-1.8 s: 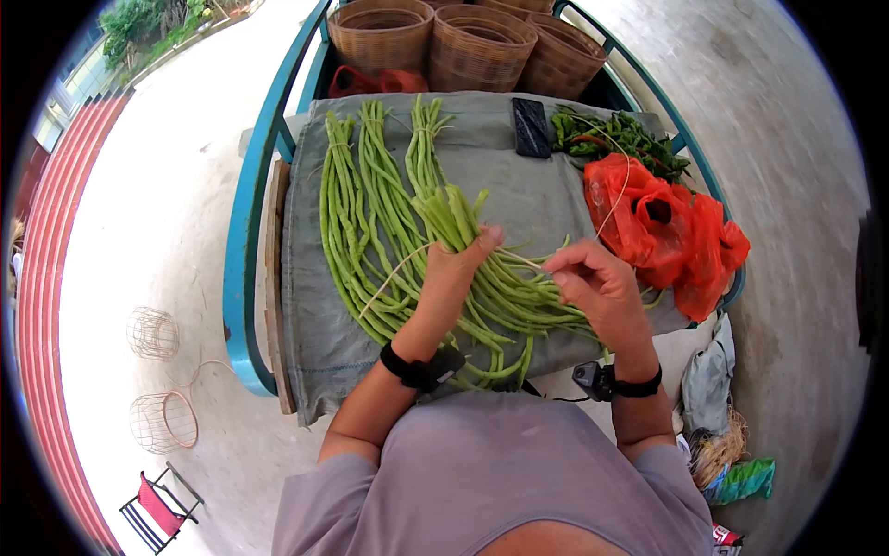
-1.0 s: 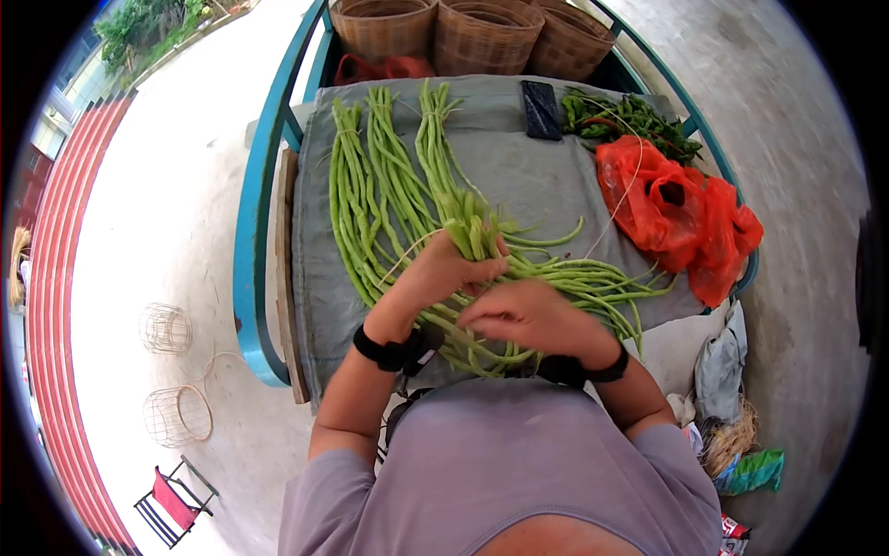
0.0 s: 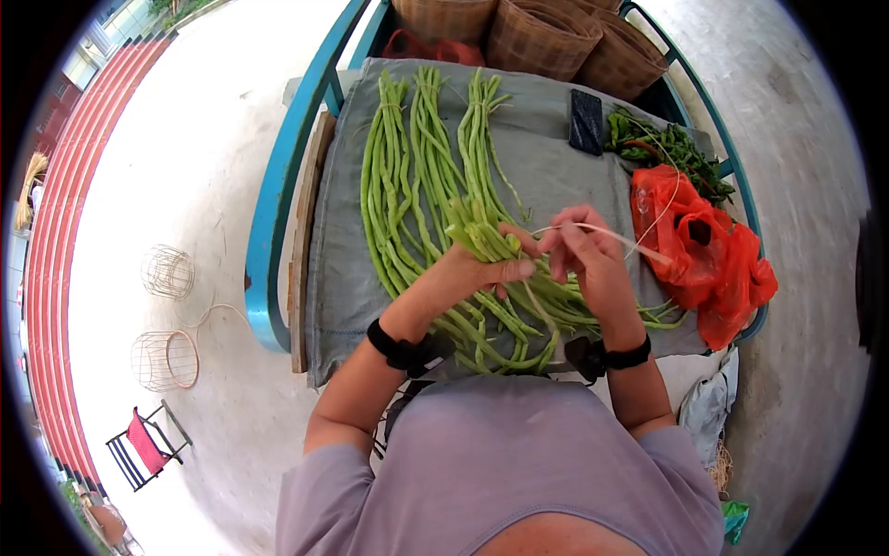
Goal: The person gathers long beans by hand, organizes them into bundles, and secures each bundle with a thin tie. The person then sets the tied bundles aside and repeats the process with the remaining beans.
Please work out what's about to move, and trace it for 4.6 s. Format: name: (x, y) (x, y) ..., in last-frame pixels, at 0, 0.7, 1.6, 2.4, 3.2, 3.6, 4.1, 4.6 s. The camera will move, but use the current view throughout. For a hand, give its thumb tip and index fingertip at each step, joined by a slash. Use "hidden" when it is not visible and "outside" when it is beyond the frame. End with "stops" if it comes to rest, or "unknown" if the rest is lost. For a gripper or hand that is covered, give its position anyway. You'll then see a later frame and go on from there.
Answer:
bundle of long beans: (525, 278) (539, 266) (537, 250) (531, 266) (536, 263) (535, 263) (533, 264) (532, 270)
thin straw tie: (558, 228) (551, 321) (535, 287) (540, 229) (532, 200) (532, 204) (524, 207) (526, 210)
left hand: (532, 270)/(534, 252) (550, 246)/(541, 239) (532, 213)/(523, 212) (538, 230)/(537, 230) (534, 230)/(531, 229) (531, 229)/(531, 228) (527, 231)/(525, 225) (527, 235)/(523, 230)
right hand: (573, 221)/(560, 224) (581, 350)/(560, 342) (518, 278)/(513, 259) (549, 206)/(543, 187) (548, 219)/(545, 199) (538, 226)/(545, 224) (539, 227)/(536, 222) (533, 228)/(546, 228)

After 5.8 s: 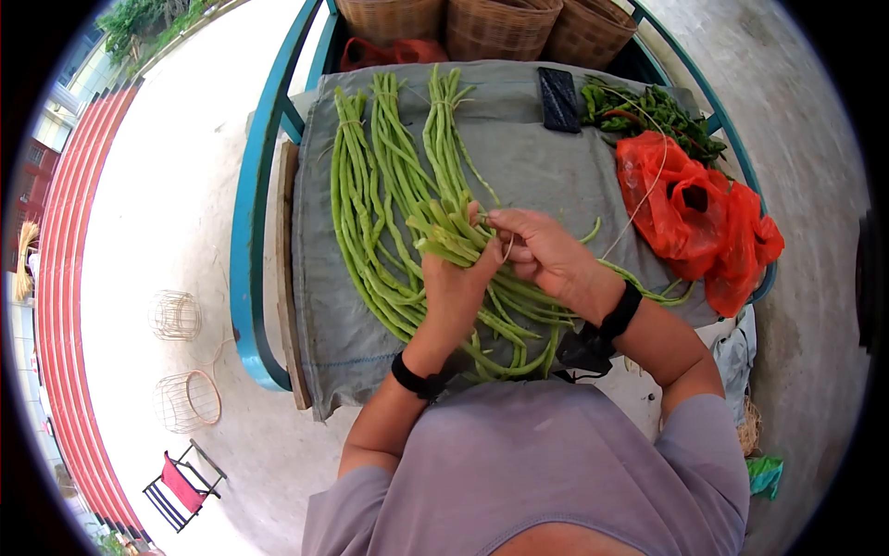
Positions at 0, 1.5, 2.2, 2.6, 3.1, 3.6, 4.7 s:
bundle of long beans: (506, 281) (523, 232) (517, 179) (525, 187) stops
thin straw tie: (503, 239) (499, 211) (482, 105) stops
left hand: (496, 243)/(478, 213) (498, 234)/(491, 233) (413, 302)/(408, 287) (410, 318)/(412, 301) (411, 366)/(412, 328) (390, 97)/(422, 74) (362, 146)/(364, 140)
right hand: (499, 213)/(490, 225) (532, 261)/(545, 204) (482, 146)/(504, 132) (481, 192)/(480, 164) (479, 355)/(464, 333) (514, 386)/(495, 363) (509, 139)/(517, 125)

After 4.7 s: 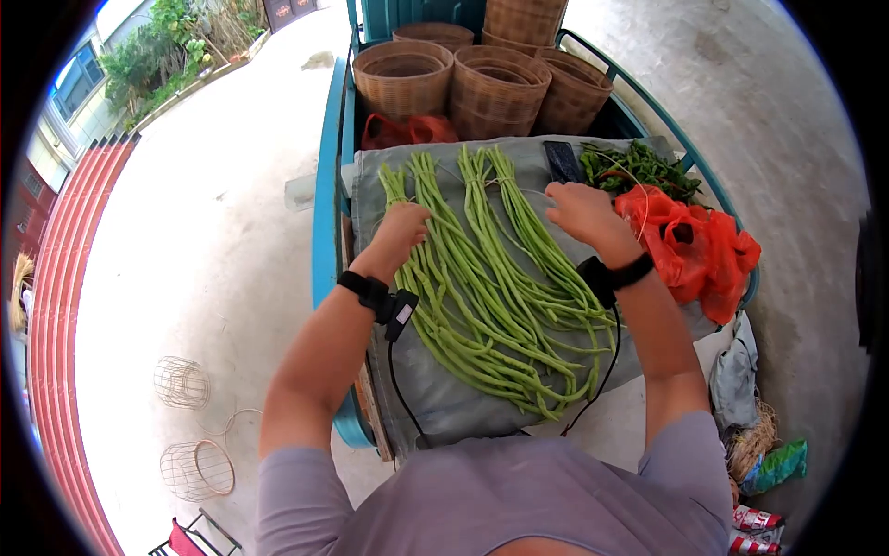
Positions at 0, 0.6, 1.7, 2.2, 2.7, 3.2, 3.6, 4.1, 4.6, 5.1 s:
thin straw tie: (506, 181) (506, 181) (509, 176) (493, 180) (497, 178) (492, 167) (500, 167) (527, 150) (585, 189) (595, 207)
left hand: (425, 220)/(422, 214) (424, 209)/(417, 194) (429, 209)/(427, 199) (432, 212)/(432, 204) (432, 214)/(432, 206) (433, 215)/(431, 207) (435, 218)/(432, 211) (434, 217)/(431, 211) (432, 229)/(430, 223) (464, 252)/(468, 229)
right hand: (552, 212)/(555, 200) (517, 178)/(518, 178) (513, 173)/(509, 163) (500, 181)/(499, 181) (500, 171)/(504, 175) (517, 149)/(516, 153) (512, 160)/(531, 177) (536, 138)/(524, 139) (579, 188)/(580, 181) (484, 181)/(485, 181)

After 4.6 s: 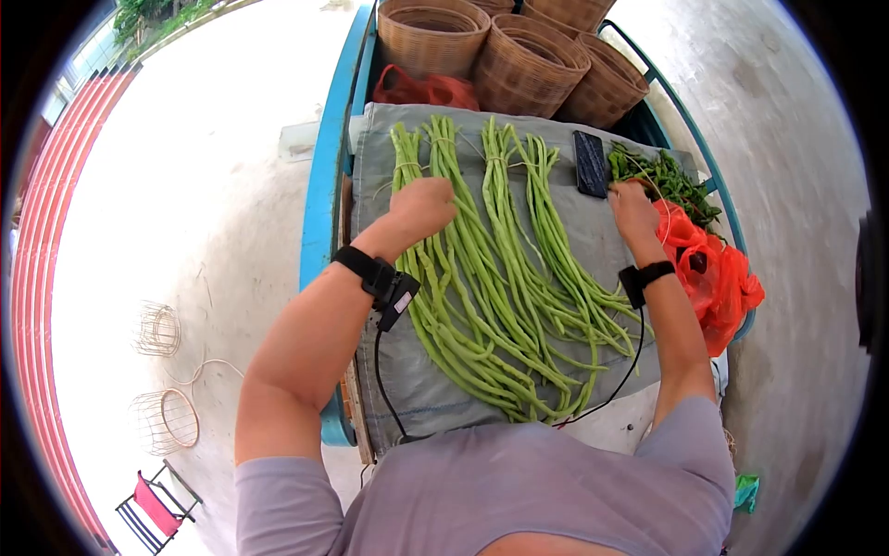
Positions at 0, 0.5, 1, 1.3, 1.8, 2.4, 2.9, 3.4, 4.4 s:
thin straw tie: (618, 197) (620, 243) stops
thin straw tie: (496, 158) (497, 159) (496, 157) (544, 97) (583, 168) hidden hidden (617, 241) hidden
thin straw tie: (442, 139) (442, 139) (442, 139) (442, 139) (442, 139) (440, 137) (436, 136) (632, 202) hidden
left hand: (447, 209)/(444, 201) (482, 244)/(489, 217) (535, 290)/(534, 249) (534, 290)/(526, 249) (500, 255)/(498, 207) (494, 243)/(478, 209) (500, 243)/(478, 216) (497, 225)/(478, 181) unknown
right hand: (610, 193)/(611, 185) (508, 162)/(510, 162) (497, 157)/(510, 163) (572, 101)/(573, 113) (588, 172)/(587, 165) (448, 144)/(442, 135) (432, 130)/(441, 144) (633, 186)/(644, 193) (416, 166)/(423, 168)

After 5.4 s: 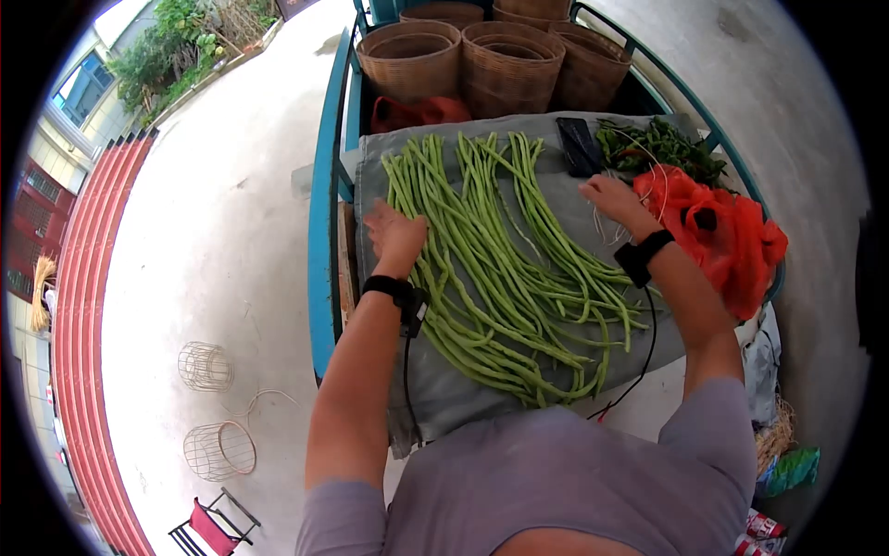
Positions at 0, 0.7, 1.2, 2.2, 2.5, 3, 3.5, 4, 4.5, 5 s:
large pile of long beans: hidden (504, 247) (554, 249) (577, 264) (576, 237) (572, 230) stops
small bunch of long beans: hidden hidden hidden hidden hidden hidden hidden (436, 273) (445, 302) (447, 285)
left hand: (422, 221)/(379, 197) (470, 212)/(468, 221) (542, 215)/(548, 213) (570, 295)/(565, 295) (559, 279)/(563, 276) (492, 221)/(499, 217) (424, 212)/(425, 216) (407, 192)/(414, 197) (403, 189)/(410, 191) (407, 182)/(416, 191)
right hand: (582, 187)/(596, 193) (519, 214)/(537, 213) (554, 200)/(546, 213) (561, 409)/(553, 388) (620, 366)/(612, 348) (543, 367)/(542, 356) (520, 260)/(527, 246) (468, 307)/(463, 290) (512, 229)/(513, 220) (469, 243)/(477, 235)

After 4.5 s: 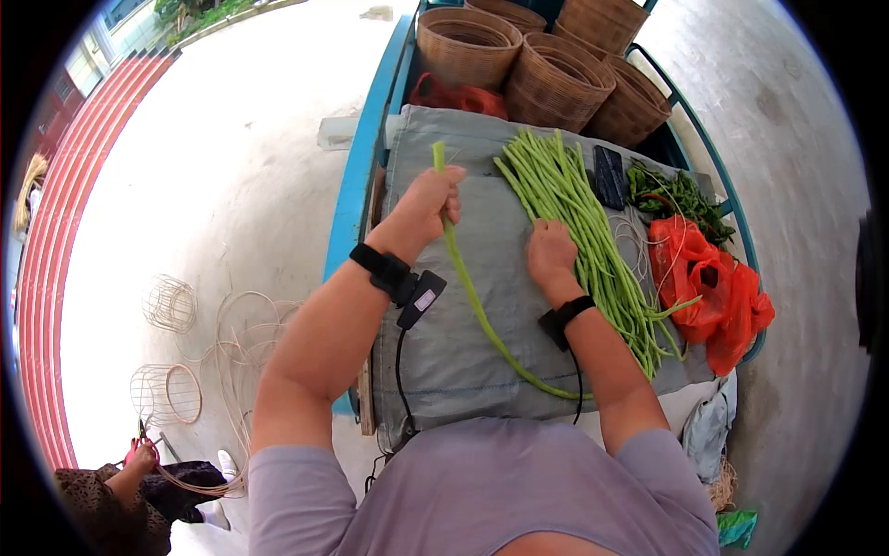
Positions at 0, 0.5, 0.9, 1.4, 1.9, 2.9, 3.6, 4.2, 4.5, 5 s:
small bunch of long beans: (469, 292) (476, 275) (480, 263) (490, 267) (477, 270) (478, 259) (476, 270) (480, 267) (479, 255) (482, 243)
left hand: (458, 167)/(462, 170) (467, 161)/(467, 172) (476, 164)/(487, 174) (440, 142)/(446, 155) (440, 153)/(453, 162) (423, 135)/(433, 151) (446, 154)/(452, 165) (462, 153)/(479, 158) (467, 152)/(483, 153) (473, 150)/(489, 151)
right hand: (539, 237)/(542, 229) (510, 239)/(518, 234) (489, 270)/(495, 261) (544, 252)/(554, 239) (537, 260)/(543, 247) (538, 236)/(551, 219) (523, 232)/(527, 230) (518, 234)/(514, 223) (520, 230)/(518, 221) (505, 238)/(505, 230)

